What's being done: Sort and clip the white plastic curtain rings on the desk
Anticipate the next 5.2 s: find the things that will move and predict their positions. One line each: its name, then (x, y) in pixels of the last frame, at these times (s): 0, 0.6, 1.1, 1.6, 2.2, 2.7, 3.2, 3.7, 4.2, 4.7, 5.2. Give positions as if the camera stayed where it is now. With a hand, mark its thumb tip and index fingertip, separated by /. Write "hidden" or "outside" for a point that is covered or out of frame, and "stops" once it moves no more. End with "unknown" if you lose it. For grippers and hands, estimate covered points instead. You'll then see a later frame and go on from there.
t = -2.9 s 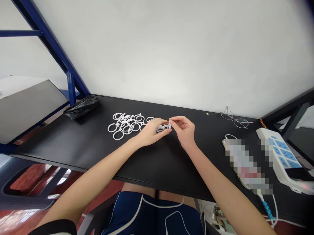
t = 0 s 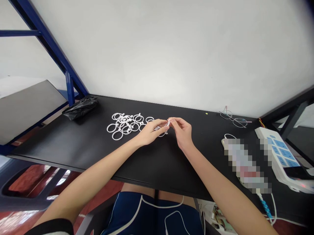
pile of white curtain rings: (125, 125) (125, 125) (125, 125) (132, 125) (134, 125) (142, 123) (168, 126) (169, 127) (170, 126) (168, 128) (168, 130)
white curtain ring: hidden hidden hidden hidden hidden (144, 134) (172, 142) (166, 153) stops
left hand: (169, 127)/(171, 124) (166, 126)/(167, 121) (162, 131)/(157, 124) (144, 126)/(142, 110) (129, 137)/(135, 115) (144, 131)/(148, 118) (171, 135)/(174, 121) (168, 134)/(170, 116) (163, 129)/(164, 120) (161, 121)/(160, 118) (149, 118)/(153, 109)
right hand: (171, 119)/(169, 120) (177, 116)/(171, 118) (174, 119)/(170, 121) (155, 133)/(158, 121) (139, 142)/(140, 116) (143, 130)/(144, 119) (168, 127)/(170, 123) (174, 127)/(171, 123) (176, 121)/(175, 122) (180, 123)/(175, 120) (183, 123)/(178, 117)

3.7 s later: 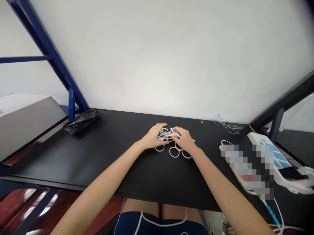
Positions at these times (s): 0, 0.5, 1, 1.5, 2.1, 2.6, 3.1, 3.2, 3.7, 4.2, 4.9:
left hand: (168, 143)/(169, 126) (163, 139)/(163, 130) (160, 131)/(160, 128) (149, 129)/(152, 120) (156, 134)/(161, 126) (152, 131)/(153, 122) (152, 132)/(153, 130) (154, 133)/(153, 131) (158, 132)/(149, 131) (153, 135)/(155, 134) (153, 138)/(157, 137)
right hand: (173, 136)/(170, 133) (175, 130)/(174, 131) (178, 132)/(174, 130) (181, 132)/(176, 127) (179, 133)/(174, 128) (179, 132)/(175, 129) (179, 131)/(175, 129) stops

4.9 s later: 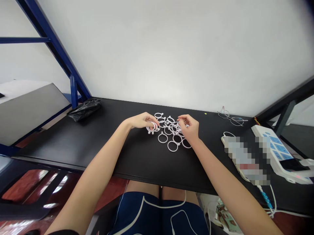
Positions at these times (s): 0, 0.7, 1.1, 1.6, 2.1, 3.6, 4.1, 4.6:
bunch of white curtain rings: (153, 128) (153, 127) (155, 122) (157, 121) (160, 124) (160, 127) (161, 131) (162, 131)
left hand: (156, 127)/(160, 126) (153, 124)/(154, 123) (159, 119)/(154, 120) (156, 120)/(157, 117) (163, 122)/(166, 119) (173, 123)/(179, 124) (166, 133)/(176, 125) (165, 129)/(167, 131)
right hand: (181, 119)/(178, 119) (181, 119)/(178, 119) (181, 119)/(179, 119) (181, 119)/(178, 119) (171, 122)/(170, 123) (157, 137)/(158, 133) (159, 132)/(155, 139) (160, 130)/(155, 138)

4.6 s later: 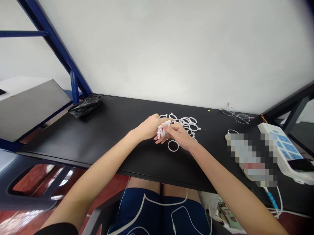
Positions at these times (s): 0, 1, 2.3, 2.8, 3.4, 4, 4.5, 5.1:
bunch of white curtain rings: (163, 129) (153, 119) (129, 118) (126, 117) stops
bunch of white curtain rings: hidden hidden hidden (167, 133) (162, 126) (170, 122) (171, 124) (177, 131)
left hand: (166, 126)/(168, 129) (148, 122)/(149, 125) (132, 115)/(131, 109) (166, 136)/(171, 133) (163, 126)/(166, 118) (165, 112)/(170, 114) (169, 116)/(175, 115) (180, 147)/(188, 148)
right hand: (161, 127)/(156, 136) (168, 118)/(166, 117) (185, 117)/(186, 119) (178, 144)/(178, 139) (180, 137)/(186, 138) (175, 121)/(172, 120) (178, 119)/(178, 122) (180, 129)/(165, 127)

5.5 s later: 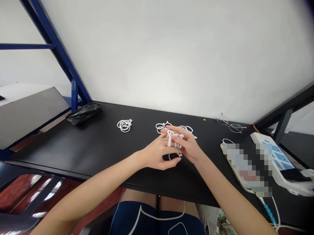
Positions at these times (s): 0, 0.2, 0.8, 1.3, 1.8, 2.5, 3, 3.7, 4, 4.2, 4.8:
bunch of white curtain rings: (174, 139) (172, 139) (168, 139) (168, 142) (166, 137) (166, 134) (167, 133) (165, 137) (167, 138) (171, 135) (170, 139)
left hand: (179, 159)/(185, 157) (181, 158)/(185, 157) (169, 144)/(158, 152) (164, 149)/(152, 141) (168, 134)/(170, 130) (168, 139)/(173, 133) unknown
right hand: (172, 137)/(166, 127) (172, 133)/(166, 128) (168, 145)/(167, 135) (167, 149)/(167, 138) (166, 145)/(164, 137) (168, 137)/(165, 132) (169, 135)/(166, 135) (161, 149)/(159, 142) (159, 148)/(161, 143) (162, 145)/(166, 143) (167, 146)/(165, 145)

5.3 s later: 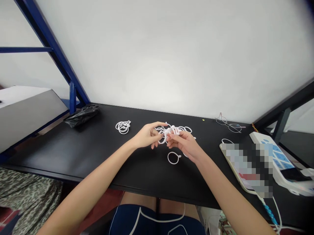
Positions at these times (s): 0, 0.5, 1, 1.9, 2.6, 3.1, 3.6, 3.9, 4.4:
bunch of white curtain rings: (169, 134) (170, 137) (167, 147) (164, 137) (123, 129) (121, 126) stops
left hand: (163, 137)/(168, 126) (167, 138)/(173, 138) (166, 146)/(172, 142) (162, 140)/(158, 144) (134, 128)/(133, 124) (147, 123)/(146, 120) (161, 134)/(158, 130) (160, 131)/(158, 132) (164, 123)/(165, 126)
right hand: (170, 136)/(167, 138) (163, 145)/(163, 147) (163, 143)/(159, 154) (162, 140)/(157, 146) (182, 125)/(179, 128) (187, 124)/(186, 124) (179, 128)/(178, 128) (168, 128)/(168, 129) (170, 125)/(169, 127)

